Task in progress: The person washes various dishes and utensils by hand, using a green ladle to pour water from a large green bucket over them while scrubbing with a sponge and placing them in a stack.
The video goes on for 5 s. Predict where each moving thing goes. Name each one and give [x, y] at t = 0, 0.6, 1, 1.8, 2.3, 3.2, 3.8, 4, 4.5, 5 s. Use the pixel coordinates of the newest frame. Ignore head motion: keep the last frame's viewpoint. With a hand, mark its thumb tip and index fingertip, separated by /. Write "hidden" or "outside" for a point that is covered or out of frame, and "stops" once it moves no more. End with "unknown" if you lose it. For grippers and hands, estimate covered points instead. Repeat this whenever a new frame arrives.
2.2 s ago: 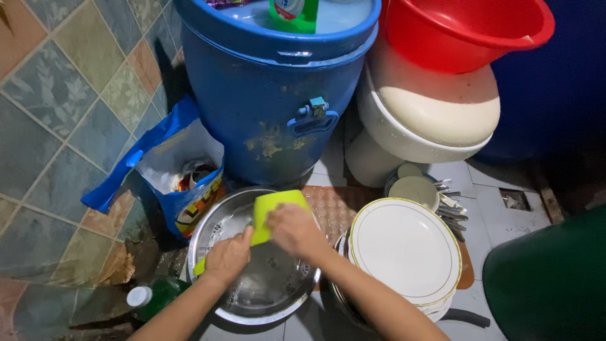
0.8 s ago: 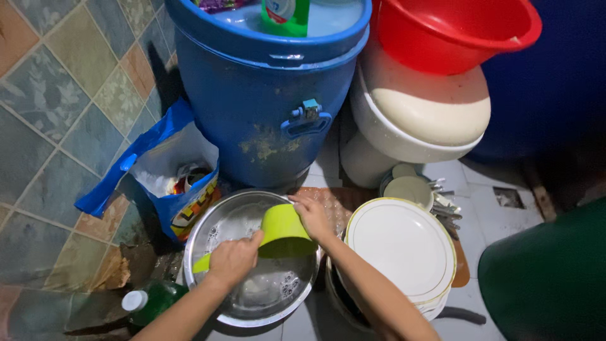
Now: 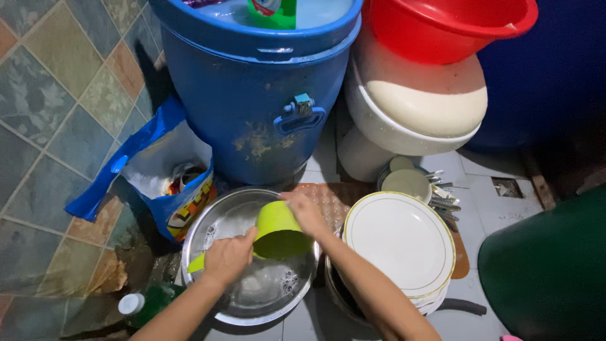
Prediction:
lime green plastic ladle: [278, 230] [243, 244] [262, 232] [260, 219] [262, 228] [275, 227] [266, 229] [263, 223] [275, 230] [285, 244]
steel wool scrubber: hidden [300, 202] [319, 204] [312, 211] [318, 216] [342, 196] [290, 217] [269, 238] [288, 220] [308, 202]
left hand: [249, 243]/[250, 232] [262, 249]/[262, 251] [229, 241]/[232, 238] [272, 265]/[269, 230] [260, 214]/[260, 214] [244, 198]/[261, 206] [239, 203]/[250, 208] [238, 199]/[251, 207] [245, 196]/[256, 207] [266, 244]/[268, 244]
right hand: [283, 205]/[276, 200] [305, 207]/[296, 195] [320, 202]/[312, 196] [312, 208]/[306, 206] [317, 207]/[311, 202] [351, 182]/[339, 185] [283, 230]/[286, 220] [277, 248]/[274, 243] [315, 216]/[311, 207] [305, 198]/[306, 191]

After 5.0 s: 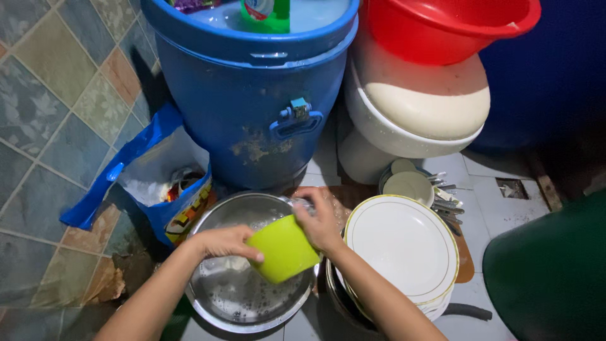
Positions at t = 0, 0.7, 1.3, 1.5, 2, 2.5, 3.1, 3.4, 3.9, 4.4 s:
lime green plastic ladle: [281, 248] [285, 230] [289, 238] [280, 251] [277, 252] [288, 245] [284, 253] [284, 247] [285, 247] [280, 254]
left hand: [262, 248]/[264, 248] [281, 244]/[290, 234] [285, 251]/[291, 244] [281, 254]/[287, 244] [284, 250]/[291, 240] [282, 251]/[291, 239] [284, 252]/[292, 241] [282, 246]/[290, 235] [280, 253]/[286, 247] [281, 258]/[289, 248]
right hand: [300, 201]/[301, 194] [286, 213]/[280, 197] [290, 209]/[282, 192] [286, 221]/[276, 200] [294, 216]/[282, 203] [300, 213]/[287, 203] [293, 212]/[283, 204] [293, 207]/[282, 199] [289, 227]/[280, 216] [294, 215]/[287, 214]

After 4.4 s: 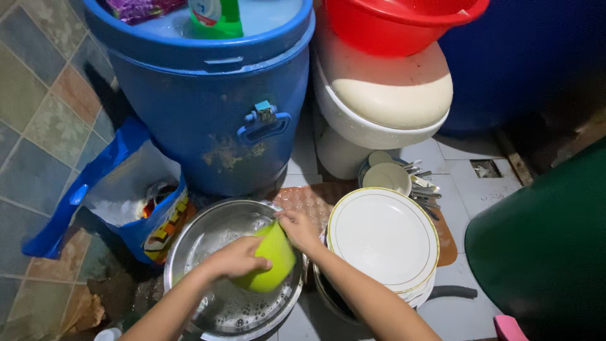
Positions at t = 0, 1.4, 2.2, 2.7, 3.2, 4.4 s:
lime green plastic ladle: [269, 258] [253, 259] [271, 240] [281, 246] [286, 262] [273, 255]
steel wool scrubber: hidden [324, 206] [297, 216] [286, 218] hidden hidden
left hand: [270, 261]/[278, 250] [259, 222]/[256, 228] [255, 267]/[265, 235] [276, 275]/[281, 265] [277, 285]/[286, 277] [265, 266]/[273, 256]
right hand: [281, 217]/[274, 217] [328, 193]/[317, 199] [307, 205]/[296, 207] [285, 220]/[275, 210] [284, 231]/[277, 235] [282, 222]/[265, 210]

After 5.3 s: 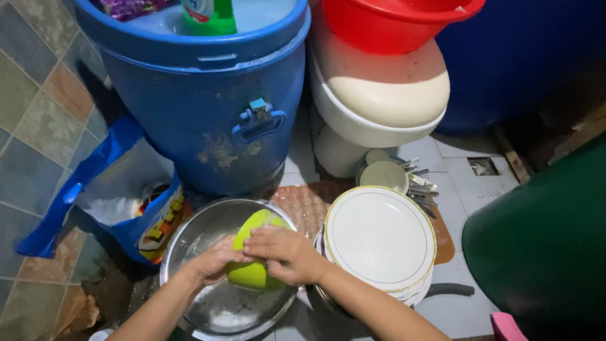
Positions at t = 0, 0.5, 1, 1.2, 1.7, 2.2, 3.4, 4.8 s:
lime green plastic ladle: [256, 256] [269, 277] [269, 267] [266, 268] [246, 257] [230, 262] [261, 252] [253, 231]
steel wool scrubber: [273, 224] [278, 225] [282, 225] [295, 229] [271, 217] hidden hidden [311, 183]
left hand: [250, 258]/[267, 240] [264, 278]/[275, 269] [253, 273]/[270, 258] [237, 285]/[256, 277] [227, 266]/[234, 254] [238, 242]/[249, 234] [247, 200]/[267, 209] [231, 228]/[260, 247]
right hand: [278, 242]/[259, 234] [273, 232]/[251, 217] [277, 232]/[259, 220] [291, 219]/[278, 223] [272, 206]/[262, 217] [252, 234]/[241, 217] [262, 207]/[251, 214] [314, 169]/[312, 169]

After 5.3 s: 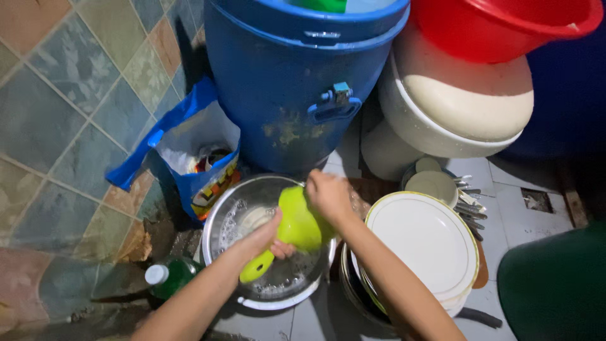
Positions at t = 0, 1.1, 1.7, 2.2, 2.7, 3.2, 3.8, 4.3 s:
lime green plastic ladle: [299, 222] [248, 213] [258, 217] stops
steel wool scrubber: hidden [349, 200] [342, 205] [335, 202] [334, 207] [337, 205] [340, 203] [338, 189]
left hand: [278, 206]/[303, 232] [270, 217]/[275, 217] [273, 256]/[264, 252] [320, 206]/[329, 208] [295, 240]/[307, 249] [309, 236]/[304, 237] [290, 259]/[281, 255] [324, 192]/[331, 194]
right hand: [303, 194]/[305, 194] [349, 187]/[347, 187] [339, 190]/[339, 194] [340, 191]/[327, 200] [336, 188]/[332, 199] [349, 176]/[346, 181] [344, 192]/[339, 195] [336, 183]/[334, 185]

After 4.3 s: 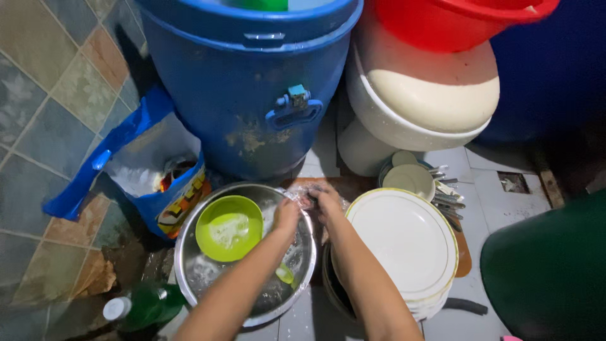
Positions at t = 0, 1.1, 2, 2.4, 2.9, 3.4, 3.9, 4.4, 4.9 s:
steel wool scrubber: [313, 194] [314, 204] [313, 200] [312, 198] [310, 197] [329, 169] [378, 97] [317, 171] outside
left hand: [298, 200]/[306, 201] [286, 214]/[298, 213] [301, 197]/[318, 200] [263, 242]/[266, 245] [280, 235]/[283, 234] [310, 198]/[317, 199] [262, 183]/[262, 184] [247, 191]/[253, 191] [219, 172]/[225, 169]
right hand: [310, 188]/[308, 191] [322, 188]/[318, 191] [316, 191]/[308, 192] [321, 185]/[315, 190] [312, 189]/[309, 190] [314, 191]/[308, 196] [379, 91]/[372, 79] [319, 178]/[313, 165] outside

